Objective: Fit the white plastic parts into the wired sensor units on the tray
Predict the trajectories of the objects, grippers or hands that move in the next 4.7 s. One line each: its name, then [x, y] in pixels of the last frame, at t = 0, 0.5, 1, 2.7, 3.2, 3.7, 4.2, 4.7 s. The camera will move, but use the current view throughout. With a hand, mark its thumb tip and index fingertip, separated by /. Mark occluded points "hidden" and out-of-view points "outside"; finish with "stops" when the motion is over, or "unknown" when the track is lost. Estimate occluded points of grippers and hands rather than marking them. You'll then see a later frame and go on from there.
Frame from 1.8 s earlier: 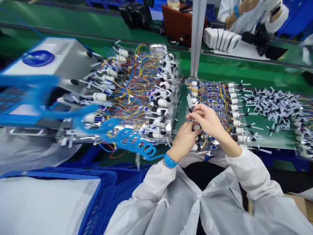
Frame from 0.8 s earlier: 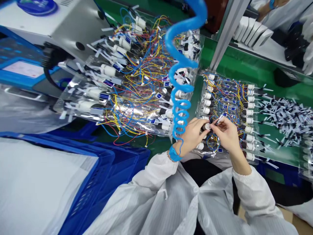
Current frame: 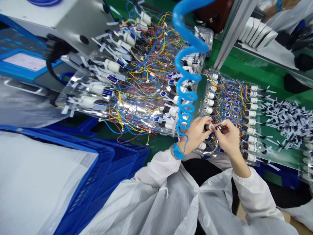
white cylindrical wired sensor unit: [209, 127] [209, 127] [209, 127] [207, 120] [207, 122] [207, 125] [207, 127] hidden
black connector with white tubes: hidden hidden hidden hidden hidden hidden [279, 145] [291, 140]
left hand: [211, 130]/[213, 121] [211, 129]/[213, 120] [212, 128]/[213, 120] [174, 163]/[191, 142] [215, 148]/[219, 137] [208, 123]/[207, 121] [211, 122]/[211, 118] [212, 120]/[215, 114]
right hand: [212, 127]/[215, 127] [212, 126]/[212, 126] [214, 126]/[214, 127] [206, 125]/[206, 120] unknown

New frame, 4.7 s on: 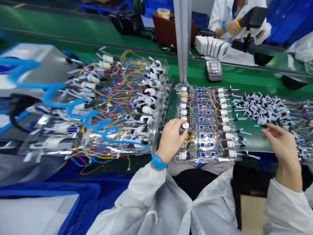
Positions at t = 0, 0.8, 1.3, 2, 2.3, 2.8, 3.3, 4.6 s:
black connector with white tubes: [263, 127] [191, 117] [194, 118] [195, 121] [197, 124] [194, 121] [192, 123] hidden
left hand: [185, 128]/[187, 122] [189, 127]/[189, 124] [189, 128]/[188, 125] [190, 127]/[188, 124] [189, 128]/[189, 125] [190, 128]/[188, 124] [186, 127]/[186, 123] [191, 125]/[186, 118]
right hand: [262, 130]/[263, 127] [186, 121]/[190, 123] [189, 122]/[192, 118] [189, 124]/[192, 123] [191, 124]/[190, 126] [189, 124]/[188, 125] [188, 127]/[185, 120] unknown

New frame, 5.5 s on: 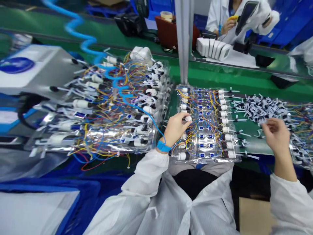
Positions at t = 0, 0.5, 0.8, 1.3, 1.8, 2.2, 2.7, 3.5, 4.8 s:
black connector with white tubes: [264, 123] [218, 93] [195, 108] [198, 113] [195, 114] [196, 115] [195, 113] [194, 114] hidden
left hand: [191, 122]/[191, 116] [192, 121]/[192, 114] [192, 120]/[192, 116] [192, 120]/[191, 114] [192, 120]/[191, 113] [191, 120]/[190, 112] [192, 119]/[190, 112] [186, 113]/[180, 109] [188, 117]/[189, 108]
right hand: [261, 125]/[264, 122] [210, 101]/[212, 103] [189, 113]/[193, 113] [190, 115]/[192, 114] [190, 116]/[191, 116] [190, 119]/[189, 115] [191, 116]/[189, 115] [188, 119]/[187, 114] [261, 141]/[263, 139]

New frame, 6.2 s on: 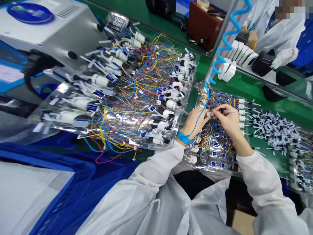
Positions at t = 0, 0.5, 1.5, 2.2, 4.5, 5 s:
black connector with white tubes: [223, 112] [220, 112] [216, 111] [215, 111] hidden hidden
left hand: [210, 117]/[209, 113] [210, 116]/[209, 113] [211, 116]/[210, 114] [209, 116]/[209, 112] [206, 114]/[202, 105] [206, 115]/[198, 109]

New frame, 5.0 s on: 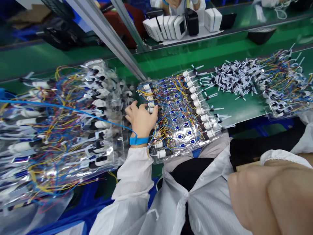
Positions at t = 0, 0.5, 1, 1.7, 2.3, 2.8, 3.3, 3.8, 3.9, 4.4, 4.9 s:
white cylindrical wired sensor unit: [151, 106] [153, 103] [154, 103] [155, 101] [157, 99] [158, 99] [159, 99] [158, 98] [158, 99] [158, 100] [145, 102]
black connector with white tubes: hidden hidden [246, 98] [155, 62] [159, 90] [161, 92] [161, 95] [159, 94] [160, 94] [164, 97] hidden
left hand: [157, 107]/[150, 106] [156, 105]/[155, 102] [154, 104]/[154, 100] [159, 102]/[157, 98] [160, 100]/[160, 96] [160, 98]/[162, 98] [161, 100]/[162, 100] [161, 100]/[162, 101] [161, 100]/[162, 101] [160, 101]/[159, 99] [139, 103]/[141, 97]

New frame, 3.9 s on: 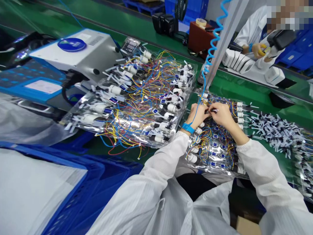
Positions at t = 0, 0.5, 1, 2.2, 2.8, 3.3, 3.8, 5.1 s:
black connector with white tubes: hidden hidden hidden hidden [268, 140] [297, 128] [219, 93] [219, 101]
left hand: [209, 113]/[209, 114] [210, 114]/[210, 112] [202, 110]/[206, 107] [209, 109]/[208, 108] [208, 112]/[210, 107] [209, 110]/[212, 106] stops
right hand: [212, 112]/[208, 113] [210, 117]/[211, 115] [208, 114]/[205, 112] [224, 110]/[225, 102] [270, 141]/[268, 141] [281, 130]/[281, 133] [212, 94]/[214, 98] [211, 103]/[216, 105]

